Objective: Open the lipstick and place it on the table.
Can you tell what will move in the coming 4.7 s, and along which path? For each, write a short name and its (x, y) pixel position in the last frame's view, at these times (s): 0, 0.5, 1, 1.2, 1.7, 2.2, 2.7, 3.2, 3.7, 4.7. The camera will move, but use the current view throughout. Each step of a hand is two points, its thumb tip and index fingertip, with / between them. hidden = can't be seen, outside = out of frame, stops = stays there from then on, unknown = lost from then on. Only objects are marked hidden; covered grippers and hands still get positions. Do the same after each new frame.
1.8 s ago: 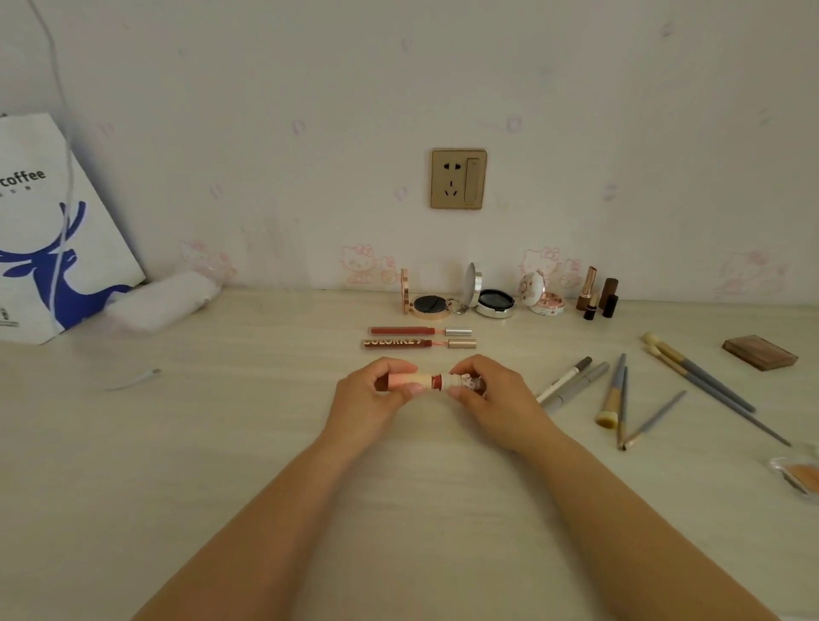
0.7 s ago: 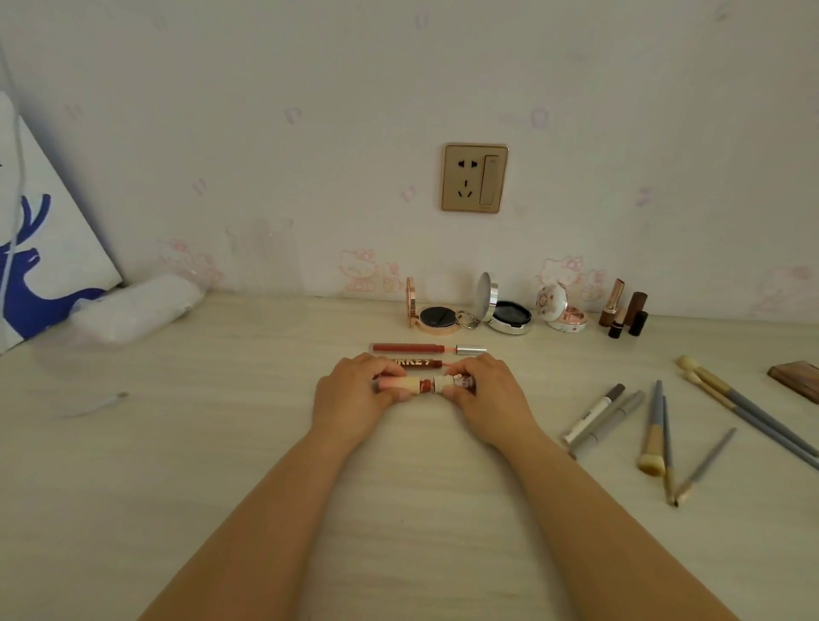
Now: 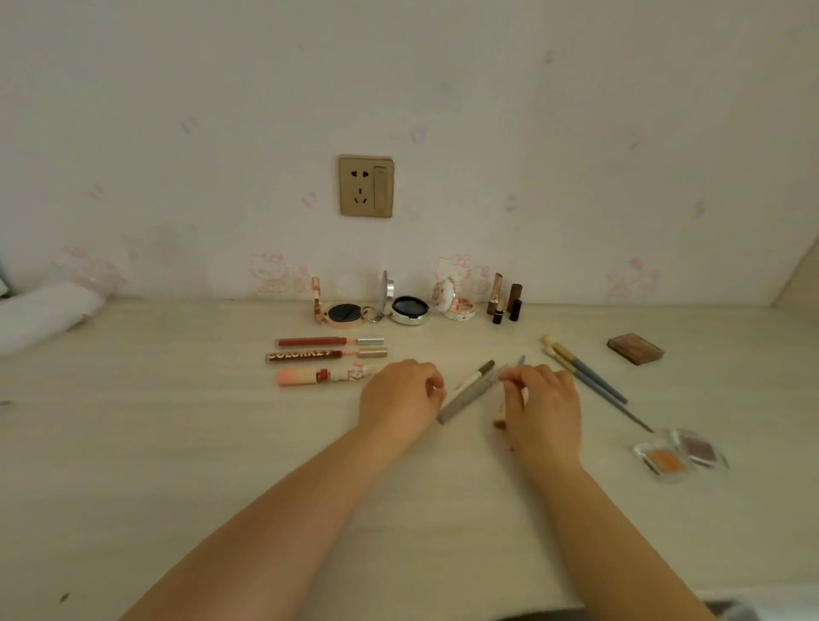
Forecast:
white eyeliner pen: (465, 384) (462, 374) (378, 405) (386, 403) (393, 401) (402, 299) (412, 322) (417, 331) stops
dark eyeliner cap: (486, 368) (483, 364) (405, 389) (416, 389) (417, 390) (483, 284) (459, 309) (453, 315) stops
gray eyebrow pencil: (468, 397) (468, 397) (468, 397) (468, 397) (468, 397) (468, 397) (468, 397) (468, 397) (468, 397) (403, 392)
gray pencil cap: (496, 375) (496, 375) (496, 375) (496, 375) (496, 375) (496, 375) hidden hidden hidden (429, 366)
left hand: (442, 382)/(444, 378) (437, 375)/(435, 365) (364, 406)/(366, 398) (362, 409)/(366, 403) (375, 398)/(372, 427) (386, 295)/(388, 314) (405, 315)/(407, 312) (399, 324)/(406, 320) (408, 315)/(412, 312) (389, 399)/(379, 405)
right hand: (508, 376)/(501, 372) (519, 387)/(510, 381) (409, 372)/(402, 374) (427, 376)/(420, 375) (425, 374)/(410, 391) (495, 279)/(489, 279) (460, 308)/(464, 311) (453, 310)/(458, 313) (450, 317)/(457, 315) (424, 362)/(411, 375)

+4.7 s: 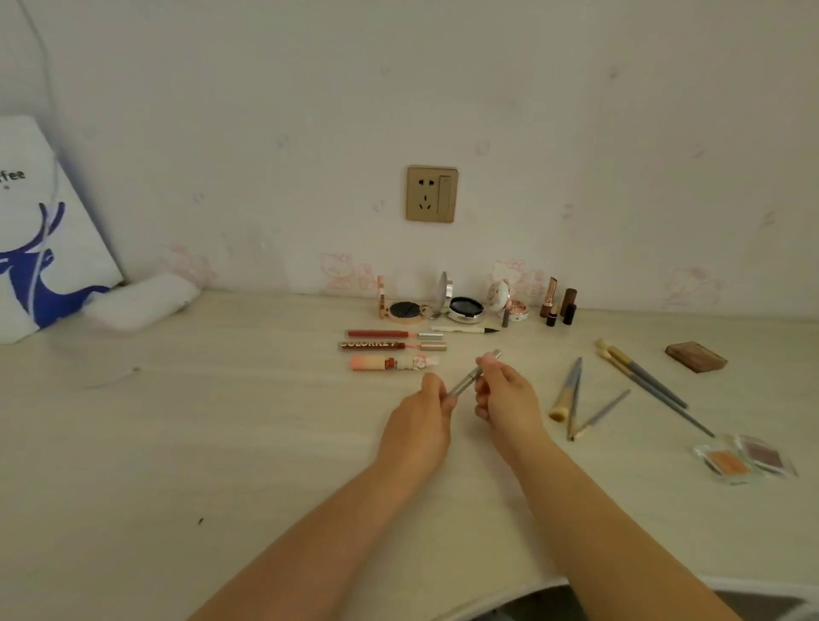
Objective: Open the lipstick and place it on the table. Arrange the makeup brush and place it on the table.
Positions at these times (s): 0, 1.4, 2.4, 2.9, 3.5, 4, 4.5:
gray eyebrow pencil: (467, 380) (488, 326) (495, 341) stops
gray pencil cap: (490, 359) (556, 298) (520, 315) stops
wide gray-handled makeup brush: (566, 391) (566, 391) (566, 391) (566, 391) (566, 391) (577, 379) (519, 420)
slim pointed gray makeup brush: (575, 401) (575, 401) (575, 401) (575, 401) (575, 401) (586, 376) (528, 410)
left hand: (455, 385)/(444, 391) (474, 317)/(475, 322) (477, 332)/(485, 329) (500, 330)/(496, 313) (566, 414)/(554, 391) (576, 390)/(560, 379) (488, 392)/(503, 392)
right hand: (486, 355)/(473, 366) (554, 295)/(546, 301) (516, 312)/(523, 316) (532, 308)/(544, 304) (622, 399)/(608, 398) (603, 400)/(596, 399) (603, 405)/(596, 400)

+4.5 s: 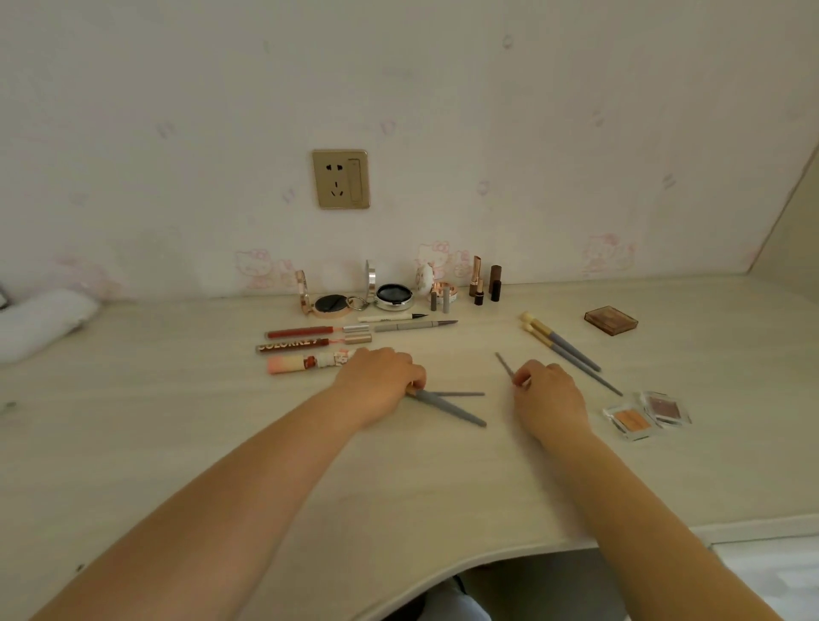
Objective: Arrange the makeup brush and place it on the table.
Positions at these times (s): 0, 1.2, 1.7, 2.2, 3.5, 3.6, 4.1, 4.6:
wide gray-handled makeup brush: (442, 405) (409, 399) (390, 360) (395, 345) (398, 363) stops
slim pointed gray makeup brush: (448, 393) (431, 370) stops
thin dark-tipped gray makeup brush: (512, 373) (449, 372) (483, 441) (472, 407) (458, 367) stops
long slim gray makeup brush: (572, 360) (572, 360) (572, 360) (572, 360) (550, 362) (523, 368) (484, 378) (485, 377)
thick gray-handled makeup brush: (561, 342) (561, 342) (561, 342) (561, 342) (556, 344) (539, 348) (506, 368) (506, 367)
left hand: (411, 379)/(427, 377) (447, 428)/(418, 383) (423, 379)/(396, 346) (412, 367)/(412, 345) (564, 369)/(552, 348) (538, 377)/(522, 353) (500, 397)/(488, 364) (448, 370)/(479, 351)
right hand: (523, 378)/(518, 374) (445, 377)/(453, 377) (436, 373)/(445, 379) (461, 376)/(470, 380) (553, 342)/(570, 357) (536, 346)/(551, 362) (510, 374)/(514, 367) (507, 368)/(515, 368)

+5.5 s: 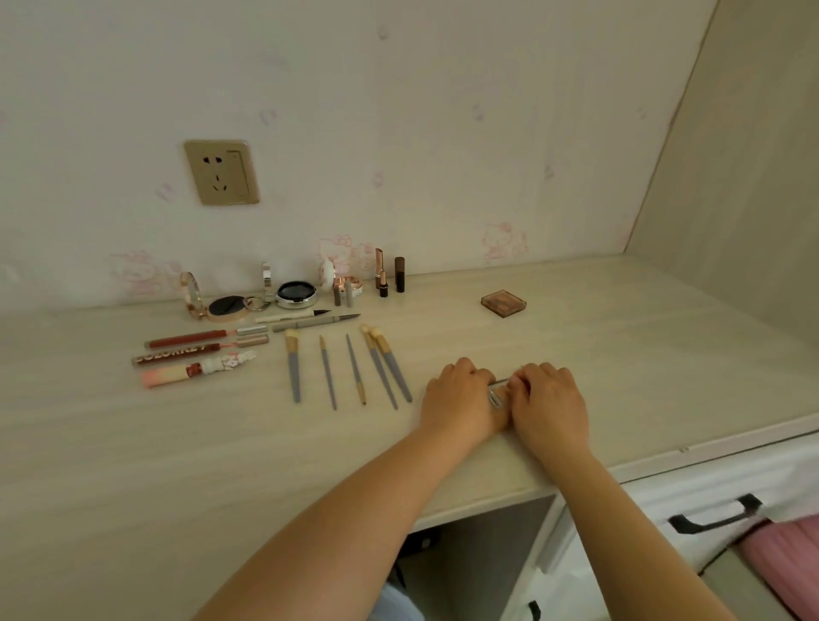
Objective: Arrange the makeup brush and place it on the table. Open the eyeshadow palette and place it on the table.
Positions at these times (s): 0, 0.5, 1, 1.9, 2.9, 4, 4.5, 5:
orange eyeshadow in clear case: (502, 396) (317, 369) (161, 411) (159, 433) (167, 412) (181, 424) (179, 420) (156, 391)
left hand: (508, 395)/(490, 379) (329, 363)/(326, 373) (153, 397)/(167, 396) (198, 450)/(177, 393) (160, 411)/(176, 388) (196, 436)/(180, 391) (168, 426)/(162, 385) (125, 383)/(118, 354)
right hand: (520, 371)/(516, 378) (352, 375)/(331, 347) (154, 410)/(167, 399) (172, 419)/(153, 448) (159, 437)/(152, 378) (199, 406)/(166, 429) (177, 422)/(183, 393) (172, 406)/(181, 373)

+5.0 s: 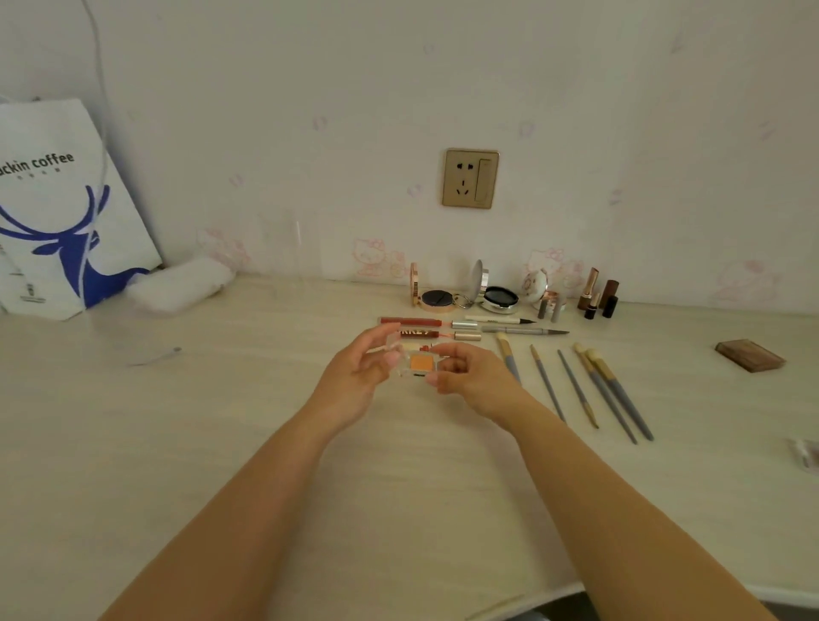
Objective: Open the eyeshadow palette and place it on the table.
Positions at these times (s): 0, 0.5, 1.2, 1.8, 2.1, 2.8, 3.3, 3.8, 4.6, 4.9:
orange eyeshadow in clear case: (421, 364) (402, 375) stops
mauve eyeshadow in clear case: (809, 453) hidden hidden hidden outside (682, 405) (435, 391) (434, 399) (429, 391) (438, 386)
left hand: (404, 351)/(407, 325) (380, 361)/(387, 336) (375, 357)/(372, 326) (733, 435)/(734, 408) outside/(817, 417) (691, 418)/(675, 360) (454, 414)/(443, 367) (452, 424)/(441, 373) (430, 401)/(409, 354) (419, 386)/(407, 358)
right hand: (424, 380)/(426, 351) (401, 382)/(406, 354) (421, 374)/(424, 359) (806, 429)/(783, 420) outside (680, 375)/(650, 376) (448, 369)/(423, 380) (440, 386)/(427, 385) (444, 386)/(453, 383) (444, 390)/(453, 379)

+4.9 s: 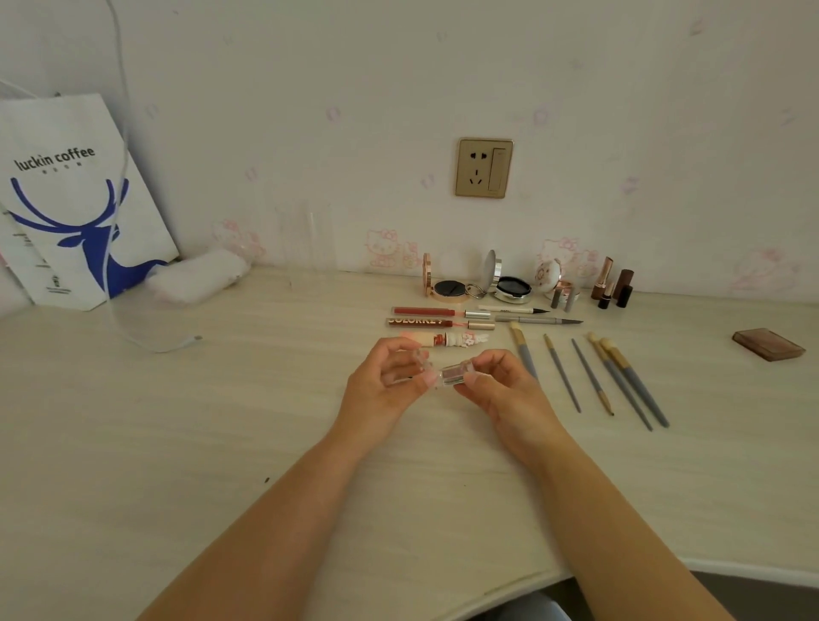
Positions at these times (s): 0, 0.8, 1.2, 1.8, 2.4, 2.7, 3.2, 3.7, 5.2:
mauve eyeshadow in clear case: (454, 373) (490, 366) (487, 371) stops
brown eyeshadow palette: (768, 343) (768, 343) (768, 343) (768, 343) (768, 343) (774, 345) (785, 349) (676, 349) (437, 396)
left hand: (436, 373)/(424, 346) (486, 367)/(484, 341) (476, 367)/(467, 338) (492, 344)/(482, 310) (795, 385)/(779, 351) (796, 366)/(776, 328) (803, 356)/(761, 333) (681, 342)/(682, 350) (465, 425)/(446, 359)
right hand: (460, 377)/(469, 366) (477, 374)/(485, 341) (478, 376)/(484, 349) (528, 335)/(532, 313) outside outside (802, 372)/(815, 345) (654, 364)/(682, 325) (452, 392)/(421, 388)

